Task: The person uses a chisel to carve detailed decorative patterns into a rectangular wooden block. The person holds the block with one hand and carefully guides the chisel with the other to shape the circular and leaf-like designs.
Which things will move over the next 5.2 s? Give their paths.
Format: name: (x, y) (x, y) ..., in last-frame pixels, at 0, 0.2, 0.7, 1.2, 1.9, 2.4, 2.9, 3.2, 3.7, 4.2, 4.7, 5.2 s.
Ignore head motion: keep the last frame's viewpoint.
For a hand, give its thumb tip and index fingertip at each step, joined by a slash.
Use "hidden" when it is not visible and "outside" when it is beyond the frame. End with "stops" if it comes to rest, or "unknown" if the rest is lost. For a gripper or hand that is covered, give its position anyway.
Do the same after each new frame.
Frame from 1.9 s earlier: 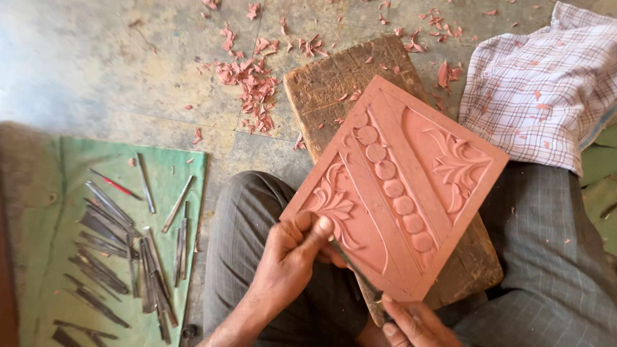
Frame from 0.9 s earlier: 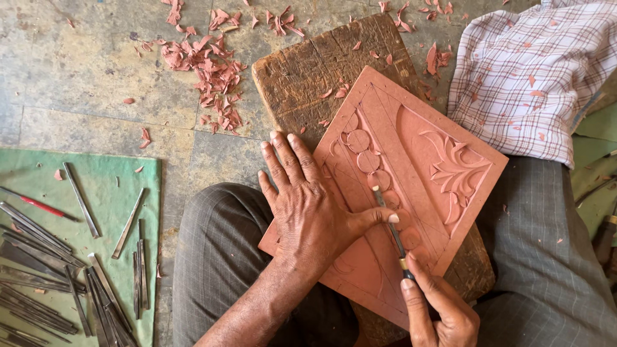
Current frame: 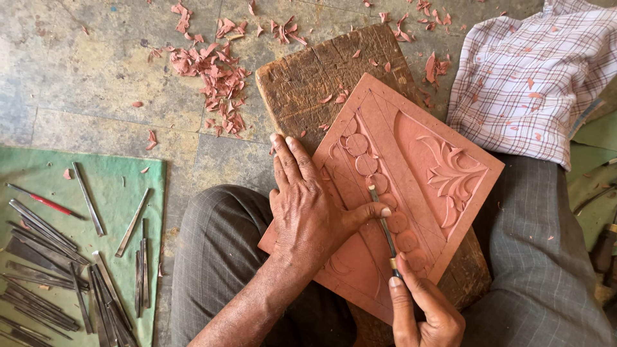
chisel with dark handle and brass ferrule: (391, 253) (389, 249) (411, 245) (390, 257) (386, 251) (399, 242) (394, 252) (394, 259) (389, 247) (389, 248) (389, 244) (409, 233)
left hand: (387, 213)/(285, 142) (387, 210)/(284, 142) (379, 187)/(277, 133) (388, 223)/(281, 139) (388, 218)/(280, 139) (388, 214)/(278, 138) (386, 202)/(279, 136) (390, 221)/(282, 140) (388, 209)/(281, 138) (389, 208)/(281, 137) (388, 203)/(278, 139) (392, 203)/(280, 138)
right hand: (394, 280)/(400, 255) (391, 277)/(396, 252) (408, 278)/(414, 252) (390, 284)/(398, 260) (381, 278)/(390, 252) (401, 267)/(408, 239) (397, 283)/(401, 256) (395, 287)/(403, 262) (390, 274)/(395, 249) (388, 274)/(395, 248) (390, 268)/(397, 243) (414, 261)/(416, 232)

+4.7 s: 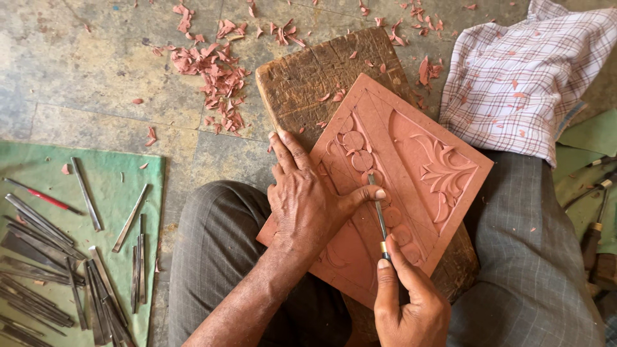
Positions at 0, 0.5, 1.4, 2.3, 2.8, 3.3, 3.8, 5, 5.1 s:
chisel with dark handle and brass ferrule: (384, 238) (403, 227) (386, 250) (385, 245) (384, 244) (382, 241) (393, 230) (385, 245) (386, 242)
left hand: (384, 198)/(277, 134) (387, 198)/(279, 133) (380, 218)/(276, 143) (378, 210)/(276, 143) (379, 210)/(277, 141) (379, 207)/(275, 141) (379, 209)/(274, 139) stops
right hand: (384, 262)/(391, 237) (408, 254)/(410, 226) (383, 280)/(391, 251) (380, 276)/(387, 247) (379, 275)/(386, 246) (377, 271)/(384, 243) (397, 259)/(406, 228) (384, 275)/(391, 246) (382, 272)/(390, 242)

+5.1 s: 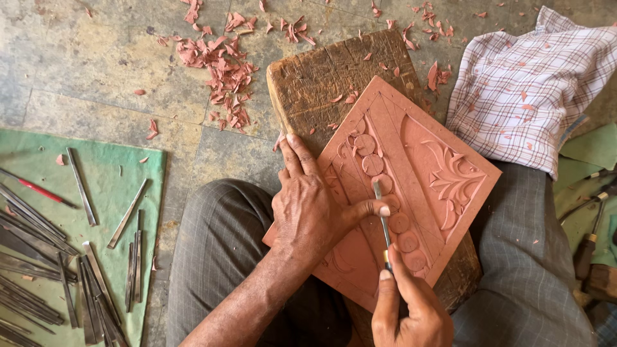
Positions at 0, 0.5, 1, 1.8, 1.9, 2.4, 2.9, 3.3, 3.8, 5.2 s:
reddish carved rectangular panel: (383, 199) (380, 199) (380, 199) (374, 200) stops
chisel with dark handle and brass ferrule: (388, 247) (390, 242) (409, 241) (390, 249) (390, 248) (386, 247) (396, 237) (390, 250) (390, 242) (394, 252)
right hand: (383, 276)/(392, 247) (387, 267)/(393, 243) (403, 270)/(413, 241) (383, 282)/(395, 251) (381, 278)/(395, 249) (380, 276)/(391, 248) (391, 268)/(401, 237) (387, 278)/(396, 249) (388, 269)/(394, 245) (391, 280)/(398, 256)

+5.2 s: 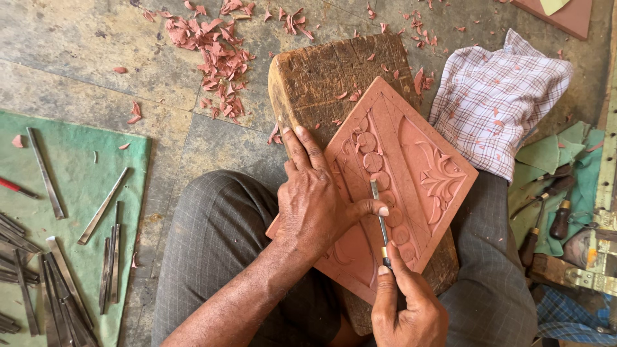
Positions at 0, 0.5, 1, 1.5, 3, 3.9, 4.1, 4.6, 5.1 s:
reddish carved rectangular panel: (373, 197) (373, 196) (374, 196) (377, 196) (373, 190) (386, 185) stops
chisel with dark handle and brass ferrule: (386, 244) (385, 233) (386, 238) (387, 239) (407, 229) (377, 237) (379, 231) (385, 231) (405, 215)
left hand: (387, 217)/(292, 130) (389, 207)/(292, 127) (390, 210)/(292, 128) (390, 212)/(293, 130) (387, 215)/(290, 125) (388, 206)/(292, 121) (389, 203)/(291, 121) (387, 201)/(290, 121) (381, 207)/(290, 121)
right hand: (383, 269)/(389, 247) (383, 258)/(393, 235) (385, 261)/(392, 239) (383, 264)/(391, 239) (404, 261)/(413, 231) (374, 263)/(384, 237) (379, 259)/(387, 233) (385, 256)/(392, 231) (414, 242)/(416, 217)

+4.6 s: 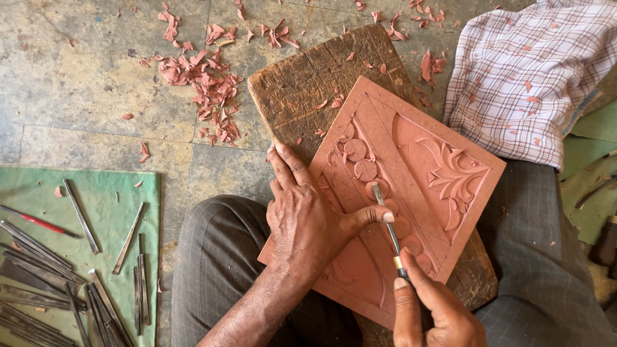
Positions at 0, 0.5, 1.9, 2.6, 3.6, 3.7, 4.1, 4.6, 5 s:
chisel with dark handle and brass ferrule: (396, 253) (418, 235) (388, 242) (396, 240) (390, 244) (391, 242) (397, 234) (396, 226) (395, 239)
left hand: (389, 221)/(274, 149) (383, 228)/(274, 149) (384, 206)/(271, 151) (380, 207)/(268, 151) (389, 205)/(276, 153) (387, 203)/(276, 153) (378, 196)/(273, 155) (378, 188)/(272, 155) (385, 199)/(273, 155)
right hand: (398, 283)/(405, 253) (430, 266)/(433, 235) (390, 274)/(396, 247) (400, 265)/(401, 236) (397, 270)/(399, 246) (397, 266)/(399, 242) (404, 257)/(404, 229) (408, 254)/(407, 224) (403, 264)/(404, 239)

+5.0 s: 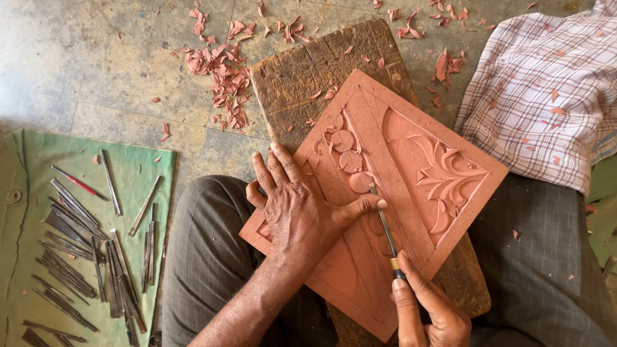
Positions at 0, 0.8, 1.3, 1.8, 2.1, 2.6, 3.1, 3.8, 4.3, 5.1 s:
chisel with dark handle and brass ferrule: (393, 254) (396, 253) (398, 247) (400, 237) (425, 232) (391, 260) (391, 258) (392, 240) (396, 254) (394, 247)
left hand: (382, 208)/(272, 149) (382, 206)/(270, 148) (377, 203)/(270, 148) (373, 193)/(271, 149) (376, 204)/(271, 147) (378, 215)/(270, 151) (379, 213)/(270, 150) (374, 200)/(269, 148) (377, 207)/(271, 148) (374, 201)/(271, 148)
right hand: (398, 284)/(403, 256) (404, 285)/(408, 257) (407, 277)/(408, 249) (412, 269)/(410, 240) (431, 272)/(434, 239) (395, 288)/(403, 260) (395, 285)/(403, 259) (400, 272)/(403, 242) (403, 280)/(406, 253) (402, 277)/(404, 247)

